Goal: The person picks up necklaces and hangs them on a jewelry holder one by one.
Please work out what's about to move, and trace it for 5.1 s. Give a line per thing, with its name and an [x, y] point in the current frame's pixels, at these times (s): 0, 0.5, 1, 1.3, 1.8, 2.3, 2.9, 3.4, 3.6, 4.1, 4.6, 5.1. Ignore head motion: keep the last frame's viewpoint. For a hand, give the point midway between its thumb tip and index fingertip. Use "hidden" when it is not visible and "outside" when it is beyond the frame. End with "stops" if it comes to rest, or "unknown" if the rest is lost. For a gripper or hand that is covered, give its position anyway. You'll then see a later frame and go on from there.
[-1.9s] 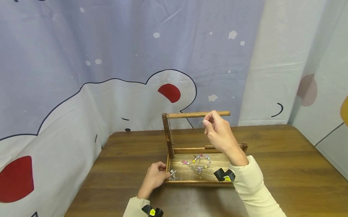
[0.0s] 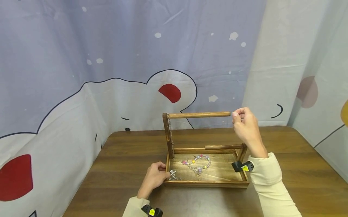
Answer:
thin gold chain necklace: [228, 132] [229, 132] [226, 132] [224, 133] [218, 133] [210, 134] [195, 135] [186, 135] [182, 135] [179, 135] stops
right hand: [231, 113] [234, 113] [231, 111] [228, 111] [221, 115] [211, 116] [195, 118] [185, 118] [183, 119] [178, 119] [176, 121] [176, 124]

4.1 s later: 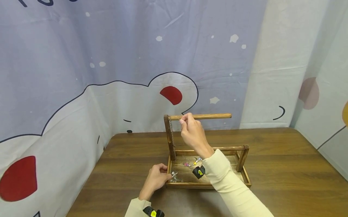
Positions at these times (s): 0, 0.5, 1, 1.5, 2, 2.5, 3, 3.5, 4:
right hand: [179, 121] [177, 123] [178, 125] [179, 130] [175, 158] [187, 168] [202, 166] [207, 169] [207, 170]

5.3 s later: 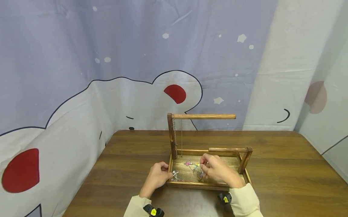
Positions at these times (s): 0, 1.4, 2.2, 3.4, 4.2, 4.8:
colorful beaded necklace: [197, 167] [203, 169] [206, 162] [206, 147] [208, 138] [217, 136]
right hand: [199, 166] [202, 159] [203, 151] [204, 127] [210, 117] [220, 116]

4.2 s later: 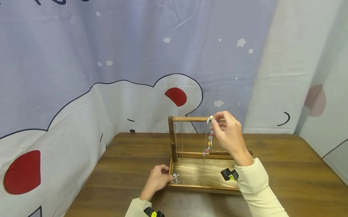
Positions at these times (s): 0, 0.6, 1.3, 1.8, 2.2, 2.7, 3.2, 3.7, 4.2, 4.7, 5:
colorful beaded necklace: [209, 139] [219, 136] [231, 136] [236, 135] [235, 136] [231, 136] [226, 135] [217, 136] [206, 137] [198, 138] [194, 138]
right hand: [210, 120] [220, 118] [234, 117] [239, 116] [238, 116] [235, 114] [227, 113] [217, 115] [206, 116] [197, 117] [193, 119]

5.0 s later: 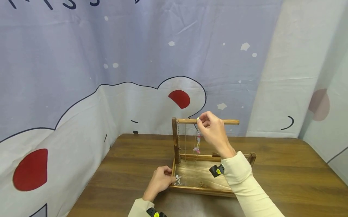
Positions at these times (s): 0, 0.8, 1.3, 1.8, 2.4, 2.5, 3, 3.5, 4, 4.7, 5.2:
colorful beaded necklace: [197, 140] [194, 140] [194, 142] [189, 149] [192, 149] stops
right hand: [197, 120] [192, 124] [193, 131] [192, 146] [183, 177] [183, 179] [186, 181] [190, 177] [189, 178] [192, 176] [187, 168]

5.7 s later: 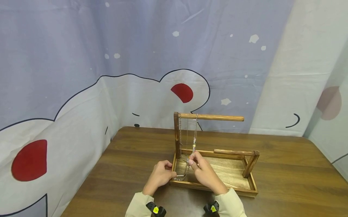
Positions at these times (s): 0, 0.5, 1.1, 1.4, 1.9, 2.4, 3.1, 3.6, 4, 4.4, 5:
silver chain necklace with pendant: [184, 173] [186, 172] [189, 171] [190, 170] [192, 170] [194, 169] [195, 167] [201, 158] [203, 153] [205, 150] [218, 144]
right hand: [187, 160] [187, 159] [190, 157] [191, 156] [193, 154] [194, 153] [196, 147] [199, 139] [201, 133] [207, 128] [221, 123]

